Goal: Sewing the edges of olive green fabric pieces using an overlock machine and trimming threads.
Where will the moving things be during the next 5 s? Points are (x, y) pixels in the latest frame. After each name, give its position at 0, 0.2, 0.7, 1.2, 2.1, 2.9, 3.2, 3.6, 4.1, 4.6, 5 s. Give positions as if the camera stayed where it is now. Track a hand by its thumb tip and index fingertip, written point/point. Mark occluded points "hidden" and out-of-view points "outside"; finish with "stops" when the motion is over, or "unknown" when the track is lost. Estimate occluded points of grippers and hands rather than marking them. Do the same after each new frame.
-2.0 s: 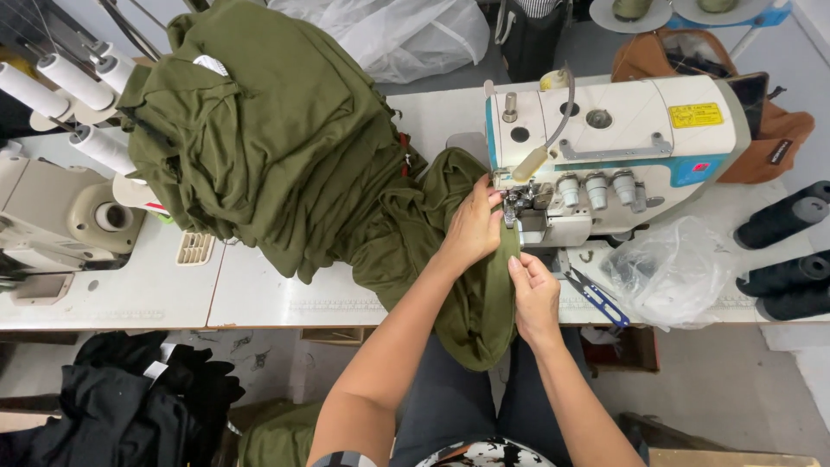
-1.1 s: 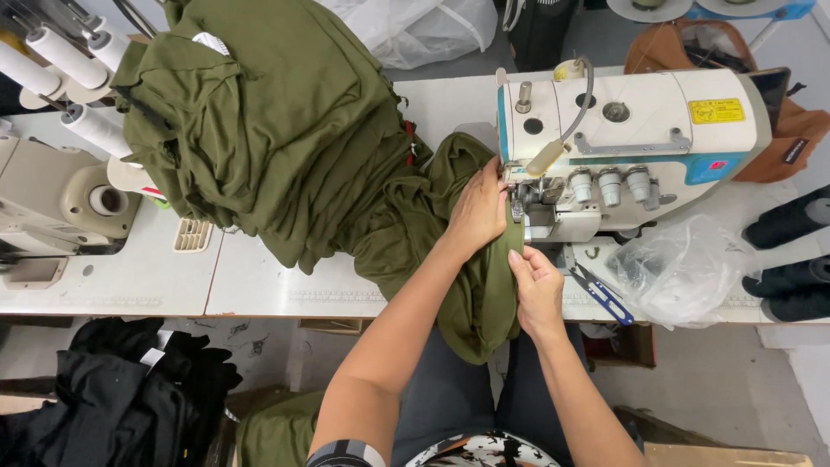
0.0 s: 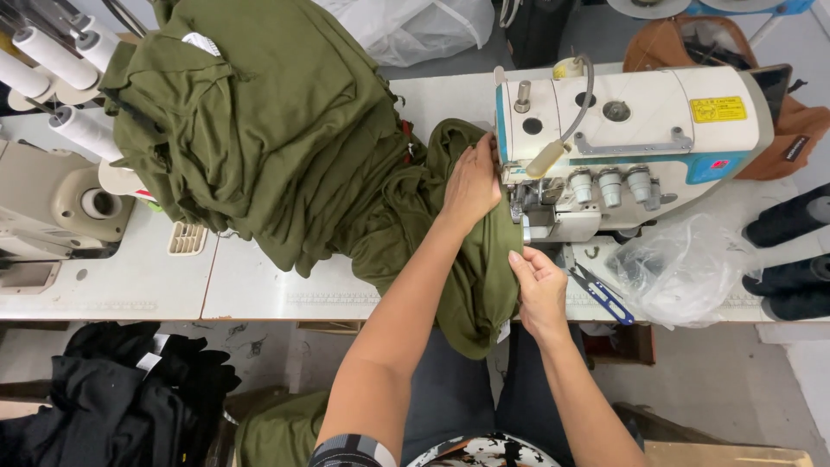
olive green garment: (434, 233) (435, 230) (434, 224) (431, 225) (434, 250) (439, 252) (433, 247) (439, 242) stops
left hand: (495, 170)/(493, 132) (492, 164)/(491, 128) (487, 155)/(487, 117) (481, 158)/(485, 152) (456, 186)/(465, 186) (460, 197)/(466, 193) (465, 223)/(459, 203) (495, 304)/(498, 297) (490, 283)/(483, 276) (516, 310)/(519, 313) (506, 311)/(513, 311)
right hand: (512, 253)/(509, 245) (514, 252)/(510, 244) (516, 253)/(512, 247) (519, 251)/(515, 247) (520, 253)/(516, 250) (519, 254)/(515, 251) (517, 259)/(519, 254) (522, 266)/(522, 260) (517, 264)/(517, 256) stops

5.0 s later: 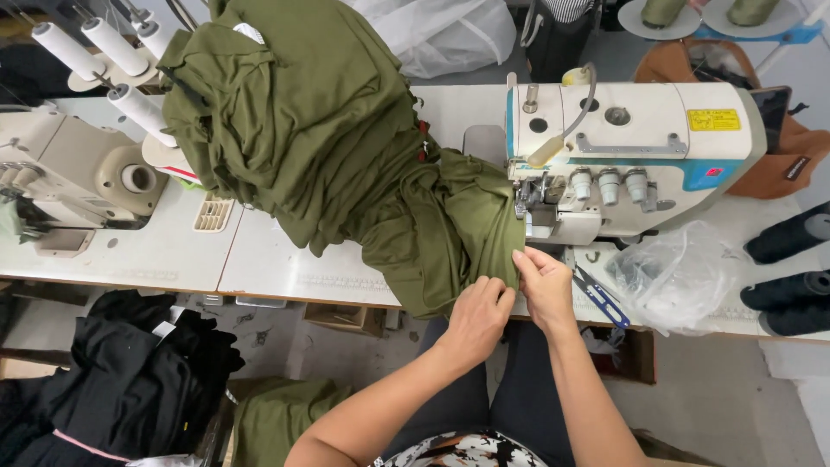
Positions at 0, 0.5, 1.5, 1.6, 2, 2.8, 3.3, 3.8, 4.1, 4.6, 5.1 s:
olive green garment: (445, 233) (444, 232) (444, 225) (444, 226) (445, 223) (444, 221) (442, 220) (450, 214) (444, 221) stops
left hand: (500, 297)/(506, 297) (505, 276)/(506, 283) (520, 240)/(522, 237) (522, 238)/(523, 234) (519, 235)/(521, 228) (523, 230)/(526, 229) (523, 223)/(526, 222) (495, 247)/(492, 242) (518, 256)/(515, 257) (518, 249)/(524, 237) (513, 259)/(508, 256)
right hand: (520, 255)/(518, 248) (523, 252)/(520, 244) (512, 259)/(503, 249) (509, 258)/(500, 248) (506, 264)/(500, 243) (505, 271)/(498, 253) (501, 269)/(498, 254) (521, 259)/(515, 245) (499, 265)/(494, 255) (522, 255)/(520, 246) (518, 274)/(517, 258)

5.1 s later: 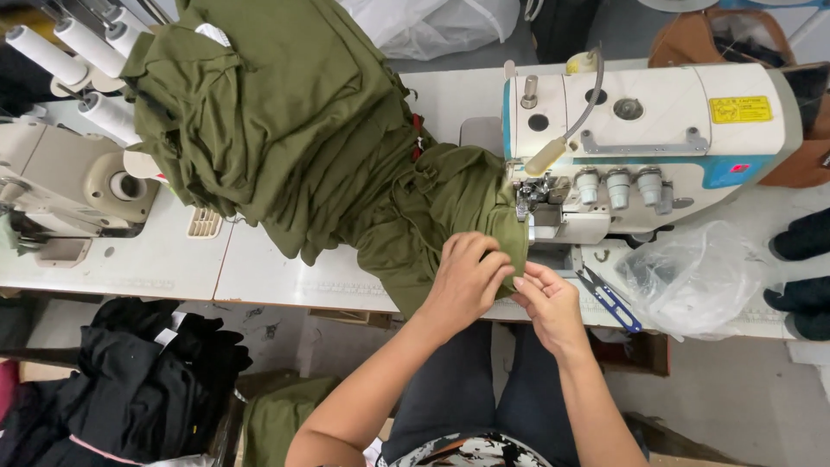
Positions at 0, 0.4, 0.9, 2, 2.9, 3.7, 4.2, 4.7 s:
left hand: (511, 269)/(506, 264) (506, 304)/(496, 313) (505, 303)/(502, 310) (502, 300)/(495, 310) (465, 234)/(469, 227) (475, 200)/(485, 199) stops
right hand: (518, 280)/(517, 262) (521, 283)/(514, 263) (523, 281)/(516, 254) (522, 265)/(520, 255) (526, 248)/(524, 240) (529, 211)/(522, 217) (528, 211)/(521, 218) (515, 252)/(511, 267)

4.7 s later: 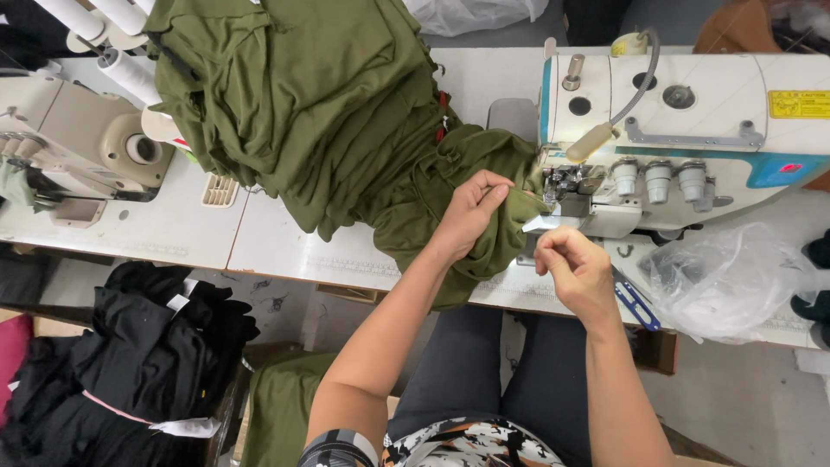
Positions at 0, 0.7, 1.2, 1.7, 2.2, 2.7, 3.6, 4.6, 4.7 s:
olive green garment: (447, 208) (450, 205) (455, 201) stops
left hand: (499, 184)/(507, 183) (510, 189)/(521, 185) (530, 205)/(533, 187) (530, 205)/(535, 187) (532, 209)/(530, 185) (518, 199)/(519, 182) (531, 196)/(532, 182) (521, 203)/(519, 189) (518, 204)/(516, 190)
right hand: (541, 242)/(537, 257) (588, 254)/(586, 256) (555, 223)/(552, 218) (549, 209)/(547, 207) (549, 207)/(546, 201) (565, 207)/(558, 209) (563, 208)/(554, 208) (568, 212)/(558, 215) (569, 213)/(559, 215)

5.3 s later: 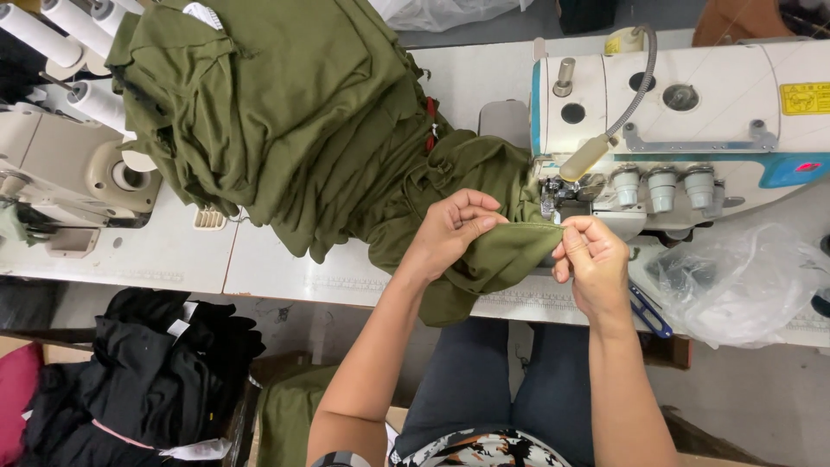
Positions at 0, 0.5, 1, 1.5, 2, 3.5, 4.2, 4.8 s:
left hand: (496, 220)/(498, 206) (516, 237)/(517, 227) (547, 290)/(553, 288) (551, 299)/(543, 304) (544, 298)/(540, 297) (539, 283)/(542, 283) (549, 267)/(550, 270) (544, 262)/(546, 265)
right hand: (570, 226)/(560, 226) (568, 231)/(560, 226) (546, 256)/(535, 241) (550, 263)/(551, 250) (552, 280)/(552, 255) (551, 257)/(552, 246) (563, 258)/(554, 248) (562, 262)/(553, 252)

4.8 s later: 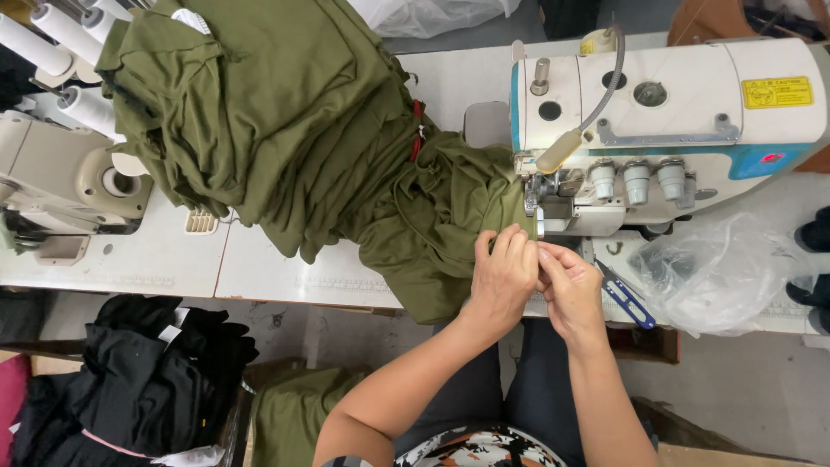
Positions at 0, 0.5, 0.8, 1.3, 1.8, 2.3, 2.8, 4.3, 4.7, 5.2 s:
olive green garment: (441, 223) (440, 223) (440, 224) (435, 221) (429, 214) (427, 207) (424, 211) (439, 226) (440, 226) (454, 241)
blue thread snips: (625, 298) (625, 298) (625, 298) (625, 298) (611, 286) (613, 283) (593, 272) (594, 268) (607, 279) (607, 279)
left hand: (526, 252)/(527, 255) (539, 262)/(529, 252) (527, 249)/(524, 256) (518, 239)/(521, 242) (505, 222)/(521, 215) (505, 199)/(517, 195) (489, 210)/(496, 203) (503, 287)/(515, 281) (515, 293)/(523, 289) (482, 193)/(492, 198)
right hand: (544, 254)/(536, 244) (542, 256)/(535, 247) (542, 258)/(534, 249) (572, 264)/(563, 255) (604, 287)/(608, 274) (620, 283)/(616, 285) (588, 276)/(594, 262) (590, 274)/(606, 260) (515, 265)/(520, 253) (565, 265)/(556, 265)

